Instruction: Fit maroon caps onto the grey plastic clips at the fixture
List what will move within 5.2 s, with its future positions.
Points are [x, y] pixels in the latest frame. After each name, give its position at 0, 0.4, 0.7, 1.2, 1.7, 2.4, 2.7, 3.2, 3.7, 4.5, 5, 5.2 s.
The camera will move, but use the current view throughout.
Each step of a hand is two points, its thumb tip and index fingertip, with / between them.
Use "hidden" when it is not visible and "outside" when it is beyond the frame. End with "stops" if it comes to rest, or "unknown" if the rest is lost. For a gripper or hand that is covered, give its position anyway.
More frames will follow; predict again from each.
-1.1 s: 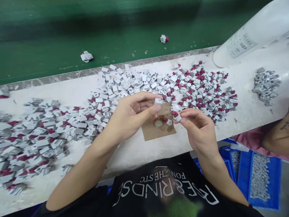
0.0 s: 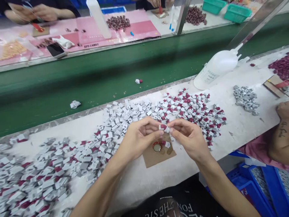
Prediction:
grey clip with maroon cap: [166, 128] [132, 97] [122, 90] [132, 88] [50, 116] stops
grey clip with maroon cap: [139, 81] [139, 81] [146, 94] [160, 117] [168, 144] [163, 153] [162, 151] [162, 153] [167, 144] [171, 133] [136, 98] [133, 89]
grey clip with maroon cap: hidden [202, 63] [202, 63] [202, 63] [202, 63] [202, 63] [202, 63] [202, 63] [202, 63] [202, 63] [202, 63] [146, 83]
grey plastic clip: hidden hidden hidden hidden [142, 108] [145, 124] [145, 125] [140, 130] [153, 130] [162, 129] hidden hidden
left hand: [169, 133]/[164, 128] [135, 101]/[131, 96] [125, 94]/[118, 90] [133, 93]/[130, 88] [142, 111]/[141, 109] [149, 127]/[146, 123] [149, 128]/[146, 123] [150, 129]/[145, 130] [160, 133]/[157, 129] [169, 134]/[166, 129] [141, 103]/[136, 99] [134, 93]/[131, 89]
right hand: [168, 129]/[167, 128] [146, 90]/[142, 85] [129, 80]/[127, 83] [160, 121]/[163, 120] [168, 145]/[167, 140] [166, 152]/[166, 150] [167, 151]/[163, 152] [167, 151]/[164, 152] [174, 136]/[174, 133] [169, 130]/[167, 128] [151, 89]/[145, 85] [145, 85]/[142, 81]

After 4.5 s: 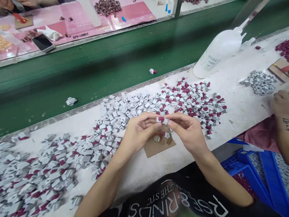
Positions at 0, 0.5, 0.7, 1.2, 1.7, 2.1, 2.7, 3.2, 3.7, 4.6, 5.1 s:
grey clip with maroon cap: [163, 121] [131, 89] [128, 81] [131, 77] [32, 109] stops
grey clip with maroon cap: [153, 71] [153, 71] [140, 73] [161, 95] [168, 131] [166, 134] [159, 141] [158, 141] [165, 127] [168, 106] [130, 72]
grey plastic clip: hidden hidden hidden hidden [145, 96] [144, 99] [144, 130] [148, 128] [161, 123] [159, 111] hidden
left hand: [166, 124]/[163, 119] [136, 94]/[130, 90] [129, 84]/[125, 81] [133, 81]/[131, 77] [145, 97]/[143, 100] [145, 103]/[144, 99] [148, 133]/[146, 129] [151, 131]/[148, 128] [167, 126]/[164, 123] [162, 114]/[162, 113] [131, 79]/[128, 78]
right hand: [166, 120]/[164, 119] [146, 79]/[140, 75] [141, 76]/[137, 72] [161, 101]/[161, 99] [167, 134]/[166, 128] [168, 138]/[168, 131] [166, 143]/[163, 142] [165, 143]/[162, 143] [172, 125]/[174, 124] [166, 115]/[165, 113] [178, 79]/[175, 75]

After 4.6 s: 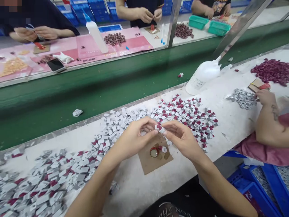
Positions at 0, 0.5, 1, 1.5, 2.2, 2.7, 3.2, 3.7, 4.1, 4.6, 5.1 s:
grey clip with maroon cap: [161, 129] [133, 94] [25, 133] stops
grey clip with maroon cap: [181, 75] [181, 75] [167, 89] [145, 111] [156, 160] [153, 161] [154, 160] [155, 153] [155, 144] [154, 145] [158, 139]
grey plastic clip: hidden hidden hidden hidden [144, 124] [146, 153] [140, 154] [148, 148] [157, 137] stops
left hand: [160, 130]/[159, 128] [132, 96]/[130, 96] [131, 112]/[131, 109] [138, 122]/[139, 120] [145, 128]/[148, 125] [147, 154]/[145, 152] [142, 157]/[141, 153] [150, 151]/[149, 148] [161, 140]/[158, 135] [162, 143]/[160, 139] [163, 139]/[161, 137]
right hand: [163, 131]/[163, 128] [173, 97]/[170, 93] unknown

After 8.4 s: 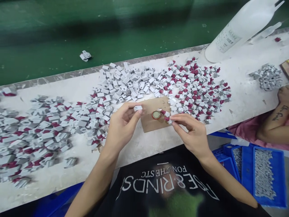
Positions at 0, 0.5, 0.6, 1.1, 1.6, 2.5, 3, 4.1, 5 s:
grey clip with maroon cap: [169, 120] [150, 115] [149, 114] hidden [169, 62] [148, 29] [134, 33] [16, 36] [16, 36]
grey clip with maroon cap: hidden hidden hidden [209, 17] [209, 17] [209, 17] [209, 17] [172, 20] [160, 107]
grey plastic clip: [138, 108] [141, 109] [143, 109] [160, 96] [164, 91] hidden hidden hidden hidden
grey plastic clip: hidden hidden hidden hidden hidden hidden hidden [150, 68] [147, 99]
left hand: [143, 110]/[143, 106] [144, 113]/[144, 107] [145, 112]/[146, 107] [164, 98]/[163, 96] [171, 93]/[167, 92] [146, 50]/[145, 48] [139, 49]/[135, 44] [148, 70]/[150, 70] [152, 100]/[151, 96]
right hand: [174, 122]/[170, 120] [166, 118]/[159, 118] [166, 118]/[159, 117] [174, 97]/[176, 95] [174, 94]/[174, 93] [183, 77]/[180, 75] [188, 47]/[187, 48] [173, 38]/[171, 34] [165, 117]/[160, 117]

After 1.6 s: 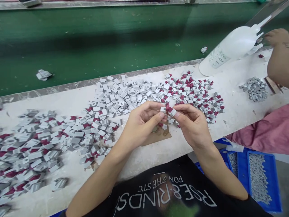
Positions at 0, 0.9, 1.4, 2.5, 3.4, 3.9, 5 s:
grey clip with maroon cap: [171, 111] [147, 57] [134, 53] [14, 67] stops
grey clip with maroon cap: [204, 49] [204, 49] [204, 49] [169, 43] [159, 127] [166, 117] [173, 96]
grey plastic clip: hidden hidden hidden [148, 84] [146, 115] [151, 110] [161, 107]
left hand: [169, 113]/[166, 109] [145, 67]/[143, 65] [137, 64]/[133, 59] [146, 86]/[148, 85] [151, 117]/[150, 112] [156, 114]/[154, 110] [167, 108]/[167, 107]
right hand: [173, 112]/[172, 110] [180, 94]/[177, 92] [184, 64]/[183, 65] [169, 54]/[167, 51] [164, 132]/[159, 133] [169, 122]/[170, 120] [167, 109]/[165, 106]

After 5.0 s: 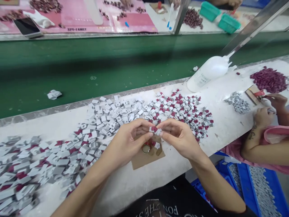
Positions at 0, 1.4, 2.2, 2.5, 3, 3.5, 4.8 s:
grey clip with maroon cap: [157, 131] [93, 95] stops
grey clip with maroon cap: [195, 69] hidden [159, 130] [157, 145] [148, 157] [147, 156] [152, 139]
grey plastic clip: hidden [121, 127] [121, 130] [139, 139] [139, 139] [138, 140] [153, 132]
left hand: [158, 132]/[158, 129] [120, 132]/[121, 124] [122, 134]/[122, 129] [142, 139]/[138, 138] [141, 139]/[139, 138] [143, 142]/[141, 140] [159, 136]/[158, 132]

